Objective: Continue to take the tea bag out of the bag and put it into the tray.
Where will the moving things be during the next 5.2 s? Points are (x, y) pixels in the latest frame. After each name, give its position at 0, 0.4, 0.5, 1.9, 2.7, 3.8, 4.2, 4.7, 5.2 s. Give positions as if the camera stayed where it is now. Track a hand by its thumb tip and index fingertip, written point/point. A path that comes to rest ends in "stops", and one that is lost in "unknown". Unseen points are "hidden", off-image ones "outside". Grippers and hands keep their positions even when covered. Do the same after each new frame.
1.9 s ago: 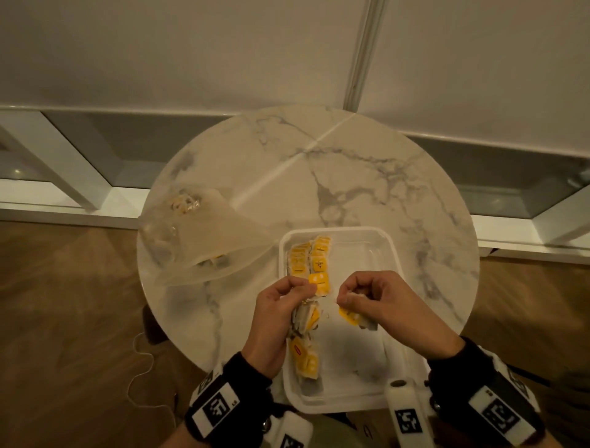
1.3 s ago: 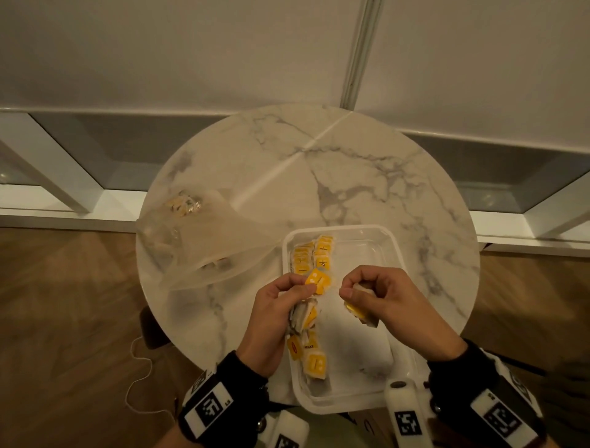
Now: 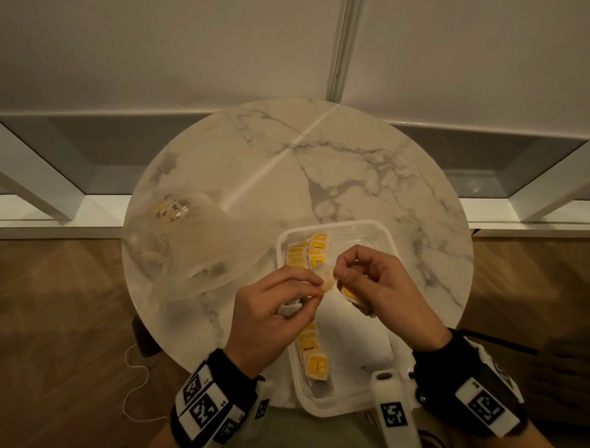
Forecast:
yellow-tagged tea bag: (355, 298) (365, 309) (368, 311) (327, 297) (336, 286) (335, 286) (326, 293) (327, 297) (319, 286)
yellow-tagged tea bag: (324, 276) (328, 294) (331, 297) hidden (319, 279) (319, 284) (319, 284) (319, 281) (314, 273)
yellow-tagged tea bag: hidden (290, 371) (287, 372) (259, 382) stops
left hand: (319, 293)/(319, 293) (330, 288)/(335, 282) (340, 295)/(339, 278) (255, 276)/(263, 278) (272, 368)/(269, 350) (273, 363)/(268, 353) stops
right hand: (336, 268)/(339, 277) (344, 281)/(344, 290) (348, 284)/(347, 293) (328, 294)/(333, 292) (320, 279)/(321, 267) (342, 274)/(339, 277) (335, 286)/(334, 285) (323, 285)/(330, 281) (323, 270)/(329, 256)

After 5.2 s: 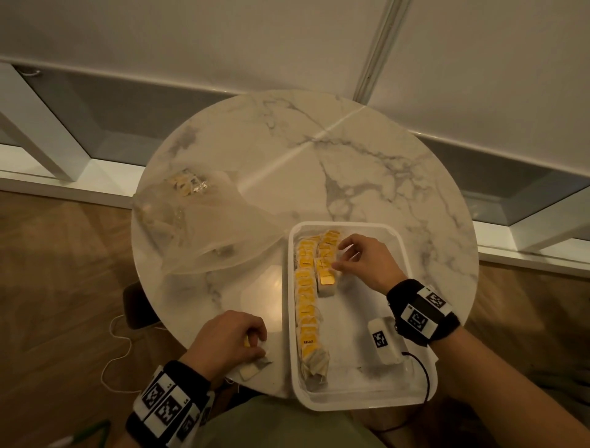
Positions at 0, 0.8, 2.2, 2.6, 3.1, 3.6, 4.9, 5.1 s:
yellow-tagged tea bag: (253, 369) (254, 353) (347, 320) (352, 305) (327, 289) (326, 290) (329, 285) (329, 285)
left hand: (270, 350)/(268, 339) (268, 363)/(262, 342) (312, 300)/(315, 304) (334, 276)/(335, 279) (285, 267)/(293, 271) (292, 273)/(299, 277) (339, 315)/(343, 317) (341, 313)/(343, 317)
right hand: (332, 266)/(340, 254) (344, 318)/(352, 329) (350, 311)/(354, 317) (356, 300)/(358, 303) (335, 295)/(337, 288) (331, 277)/(346, 276) (363, 311)/(358, 316) (369, 302)/(356, 307)

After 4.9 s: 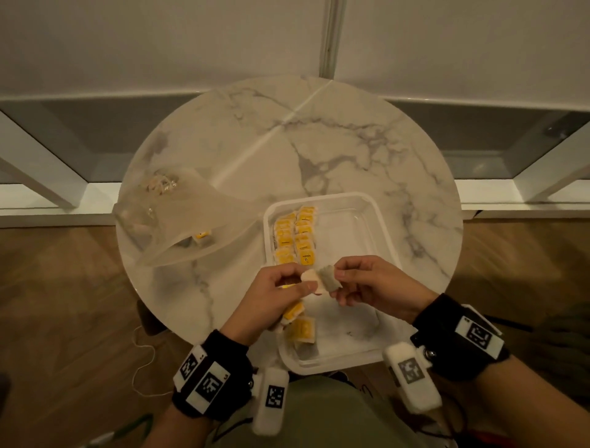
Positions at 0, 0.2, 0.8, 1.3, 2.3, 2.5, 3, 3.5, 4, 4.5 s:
yellow-tagged tea bag: (323, 279) (323, 279) (321, 286) (314, 272) (309, 266) (309, 272) (312, 268) stops
yellow-tagged tea bag: (302, 330) (302, 330) (302, 330) (302, 330) (302, 330) (302, 330) (302, 328) (323, 284) (320, 293) (317, 284)
left hand: (312, 282)/(316, 284) (314, 280)/(316, 283) (312, 281)/(332, 275) (281, 260)/(287, 260) (278, 273)/(285, 273) (278, 274)/(284, 275) (278, 280)/(284, 279) (319, 286)/(318, 284) (313, 275)/(311, 278) (300, 261)/(302, 264)
right hand: (333, 275)/(331, 281) (340, 265)/(330, 273) (325, 288)/(315, 279) (316, 281)/(320, 276) (306, 271)/(327, 281) (309, 279)/(329, 289) (308, 327)/(317, 321) (329, 296)/(331, 284) (320, 297)/(327, 302) (324, 291)/(330, 291)

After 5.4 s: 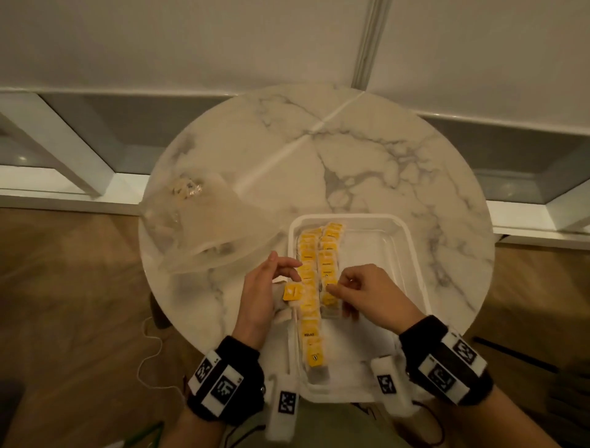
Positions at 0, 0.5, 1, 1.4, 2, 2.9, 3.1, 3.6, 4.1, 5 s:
yellow-tagged tea bag: (290, 293) (347, 297) (371, 302) (376, 298) (333, 320) (332, 308) stops
yellow-tagged tea bag: hidden hidden hidden hidden hidden hidden hidden hidden (305, 321) (337, 312)
pale tea bag: hidden hidden hidden hidden hidden hidden hidden hidden (288, 312) (308, 312)
left hand: (272, 251)/(299, 268) (333, 281)/(344, 295) (350, 312)/(352, 305) (354, 319)/(356, 324) (277, 312)/(290, 330) (293, 321)/(300, 333) (299, 325)/(285, 335) (288, 305)/(278, 318) (295, 289)/(305, 289) (313, 299)/(326, 286)
right hand: (327, 286)/(343, 302) (352, 293)/(356, 305) (379, 292)/(382, 296) (381, 286)/(383, 289) (334, 317)/(335, 313) (326, 288)/(348, 290) (332, 317)/(352, 322) (337, 298)/(352, 318) (315, 320)/(318, 309) (344, 311)/(346, 311)

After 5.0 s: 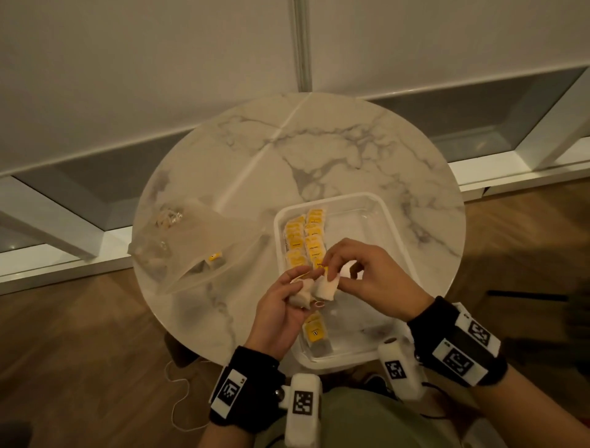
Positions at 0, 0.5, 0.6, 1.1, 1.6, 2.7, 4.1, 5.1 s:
yellow-tagged tea bag: (325, 286) (345, 293) (344, 293) (348, 259) (343, 263) (347, 294) (325, 300) (328, 297)
pale tea bag: (301, 295) (313, 287) (314, 284) hidden hidden hidden hidden (320, 257)
left hand: (303, 282)/(311, 267) (344, 290)/(342, 280) (349, 289)/(341, 279) (341, 258)/(337, 264) (339, 257)/(336, 258) (314, 259)/(318, 264) (287, 297)/(282, 310) (329, 250)/(341, 238)
right hand: (330, 282)/(331, 281) (345, 286)/(350, 288) (344, 287)/(347, 288) (351, 275)/(346, 263) (349, 271)/(342, 271) (354, 296)/(354, 295) (330, 297)/(345, 303) (347, 274)/(343, 275)

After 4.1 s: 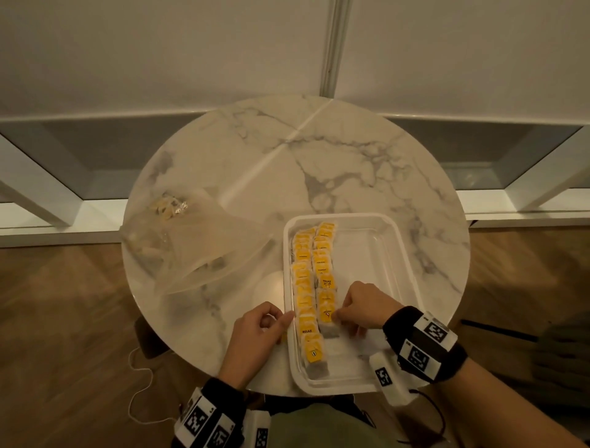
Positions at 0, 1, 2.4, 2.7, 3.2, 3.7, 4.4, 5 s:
translucent plastic bag: (189, 240) (189, 240) (189, 240) (189, 240) (189, 240) (189, 240) (189, 240) (187, 226)
pale tea bag: hidden (336, 279) hidden (341, 338) (337, 333) (337, 329) (337, 329) hidden
left hand: (290, 312)/(283, 325) (347, 273)/(362, 263) (344, 302)/(340, 312) (343, 346)/(354, 333) (337, 319)/(339, 317) (341, 314)/(342, 299) (254, 268)/(253, 256) (153, 215)/(156, 212)
right hand: (332, 317)/(346, 325) (361, 300)/(355, 300) (351, 336)/(346, 306) (354, 346)/(343, 328) (347, 335)/(347, 337) (356, 326)/(351, 316) (325, 298)/(317, 296) (199, 262)/(214, 273)

